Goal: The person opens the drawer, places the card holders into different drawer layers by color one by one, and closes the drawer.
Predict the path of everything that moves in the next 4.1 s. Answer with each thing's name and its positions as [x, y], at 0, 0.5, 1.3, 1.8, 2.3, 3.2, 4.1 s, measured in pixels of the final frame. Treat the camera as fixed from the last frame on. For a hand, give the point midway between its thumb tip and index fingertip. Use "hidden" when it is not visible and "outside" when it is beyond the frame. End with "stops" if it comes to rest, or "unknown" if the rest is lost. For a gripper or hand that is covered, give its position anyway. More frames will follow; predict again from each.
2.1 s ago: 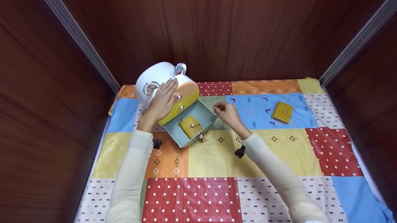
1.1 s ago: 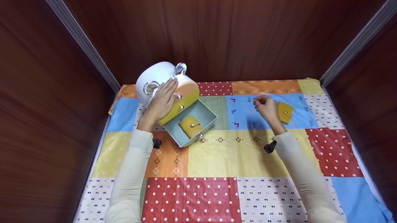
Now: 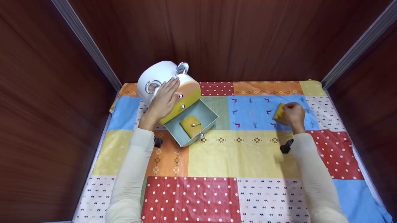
right hand: [287, 105] [291, 110] [290, 117] [289, 118] [290, 116] [292, 113] [288, 107]

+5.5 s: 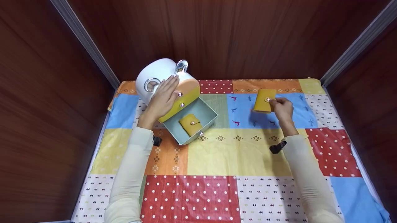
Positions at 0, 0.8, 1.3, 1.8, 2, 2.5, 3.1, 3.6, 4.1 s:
yellow card holder: [265, 101] [258, 100] [253, 100] [246, 100] [242, 101] [234, 102] [225, 104] [217, 106] [208, 108]
right hand: [274, 97] [267, 96] [262, 96] [256, 95] [251, 96] [243, 97] [234, 99] [225, 100] [216, 103]

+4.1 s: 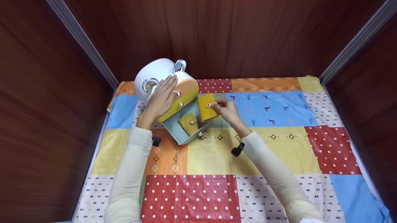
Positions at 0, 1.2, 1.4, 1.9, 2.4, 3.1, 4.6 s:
yellow card holder: [207, 108] [198, 114] [198, 115] [198, 116] [197, 117] [195, 119] [192, 116]
right hand: [215, 102] [206, 108] [206, 110] [210, 110] [209, 112] [209, 115] [207, 133]

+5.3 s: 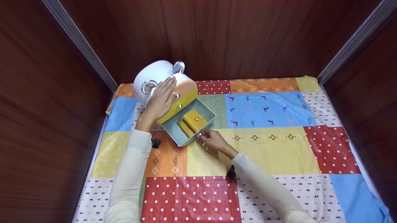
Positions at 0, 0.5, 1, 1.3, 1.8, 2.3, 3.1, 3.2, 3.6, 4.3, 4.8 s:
pale green drawer with silver knob: [189, 123] [189, 123] [188, 122] [188, 121] [187, 121] [186, 119] [185, 118] [184, 118] [183, 117] stops
right hand: [203, 136] [203, 135] [202, 134] [201, 133] [200, 130] [198, 128] [194, 124] [193, 123] [192, 122] [188, 119] [187, 117]

